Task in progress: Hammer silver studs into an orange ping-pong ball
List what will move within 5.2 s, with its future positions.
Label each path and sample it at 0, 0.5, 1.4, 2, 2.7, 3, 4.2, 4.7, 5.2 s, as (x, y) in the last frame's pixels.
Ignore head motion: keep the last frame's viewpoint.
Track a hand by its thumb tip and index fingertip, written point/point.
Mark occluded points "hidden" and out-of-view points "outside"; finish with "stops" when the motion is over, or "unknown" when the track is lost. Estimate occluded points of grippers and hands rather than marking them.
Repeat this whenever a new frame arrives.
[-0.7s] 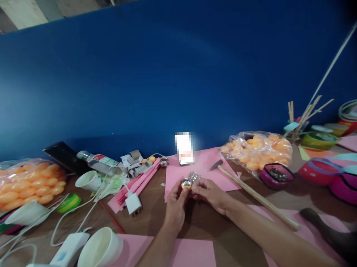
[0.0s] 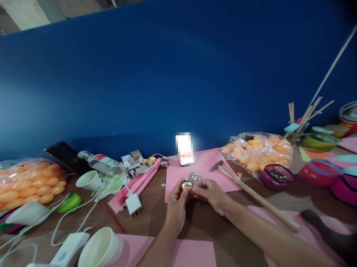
left hand: (187, 189)/(183, 177) (188, 189)/(183, 177) (189, 190)/(185, 178) (189, 189)/(187, 178) (187, 187)/(190, 182) (183, 186)/(186, 183) (182, 186)/(182, 180) stops
right hand: (194, 187)/(195, 190) (194, 187)/(195, 190) (193, 187)/(196, 191) (193, 187)/(195, 191) (193, 190)/(193, 188) (201, 176)/(200, 177) (204, 182)/(202, 183) (200, 182)/(198, 182) (198, 182)/(197, 185)

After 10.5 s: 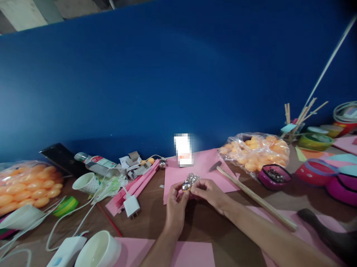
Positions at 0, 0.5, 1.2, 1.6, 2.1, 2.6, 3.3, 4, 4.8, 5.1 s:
right hand: (192, 189)/(194, 191) (193, 189)/(195, 191) (193, 189)/(194, 190) (193, 190)/(193, 187) (193, 190)/(193, 185) (194, 186)/(192, 185) (193, 188)/(192, 186) (187, 190)/(184, 188) (232, 186)/(221, 173) (241, 184)/(229, 173)

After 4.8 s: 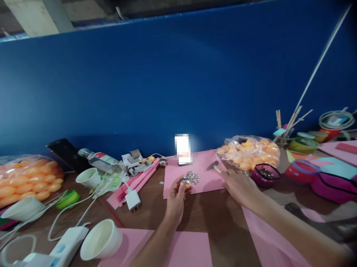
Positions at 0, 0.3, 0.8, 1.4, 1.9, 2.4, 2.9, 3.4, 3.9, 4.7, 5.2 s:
small wooden-handled hammer: (239, 185) (238, 184) (222, 188) (215, 193) (214, 196) (213, 196) (216, 190) (217, 191) (213, 195) stops
right hand: (227, 182)/(218, 171) (236, 181)/(225, 172) (225, 191)/(216, 183) (218, 196)/(207, 182) (220, 198)/(206, 187) (218, 196)/(207, 185) (218, 192)/(208, 183) (216, 194)/(206, 184) (214, 196)/(203, 184) (217, 192)/(207, 187) (216, 193)/(207, 188)

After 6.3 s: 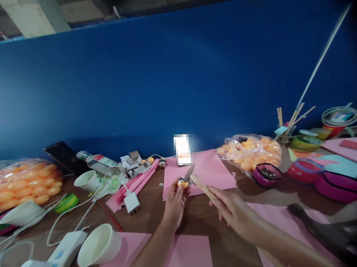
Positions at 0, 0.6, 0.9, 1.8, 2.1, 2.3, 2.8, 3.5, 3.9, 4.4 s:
small wooden-handled hammer: (213, 198) (212, 199) (212, 199) (212, 198) (212, 199) (214, 197) (215, 198) (213, 192) (207, 198) (205, 195)
left hand: (183, 185)/(181, 177) (183, 185)/(182, 178) (183, 185)/(181, 177) (183, 186)/(182, 178) (183, 186)/(180, 177) (182, 185)/(180, 178) (180, 185)/(178, 177) (178, 183)/(179, 180) (174, 183)/(179, 182) (175, 182)/(179, 181)
right hand: (216, 197)/(207, 192) (215, 198)/(205, 187) (214, 200)/(204, 187) (214, 200)/(205, 190) (215, 200)/(205, 188) (215, 199)/(206, 187) (216, 198)/(207, 186) (213, 194)/(203, 183) (210, 199)/(200, 187) (205, 196)/(197, 183)

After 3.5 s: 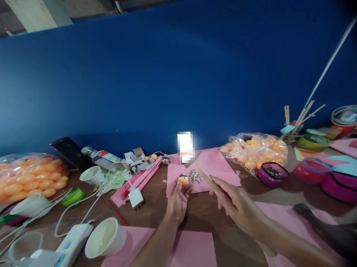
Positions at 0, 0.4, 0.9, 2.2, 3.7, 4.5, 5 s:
small wooden-handled hammer: (218, 190) (211, 195) (209, 193) (209, 196) stops
right hand: (218, 192)/(208, 181) (214, 197)/(204, 185) (210, 193)/(201, 181) (211, 198)/(203, 187) stops

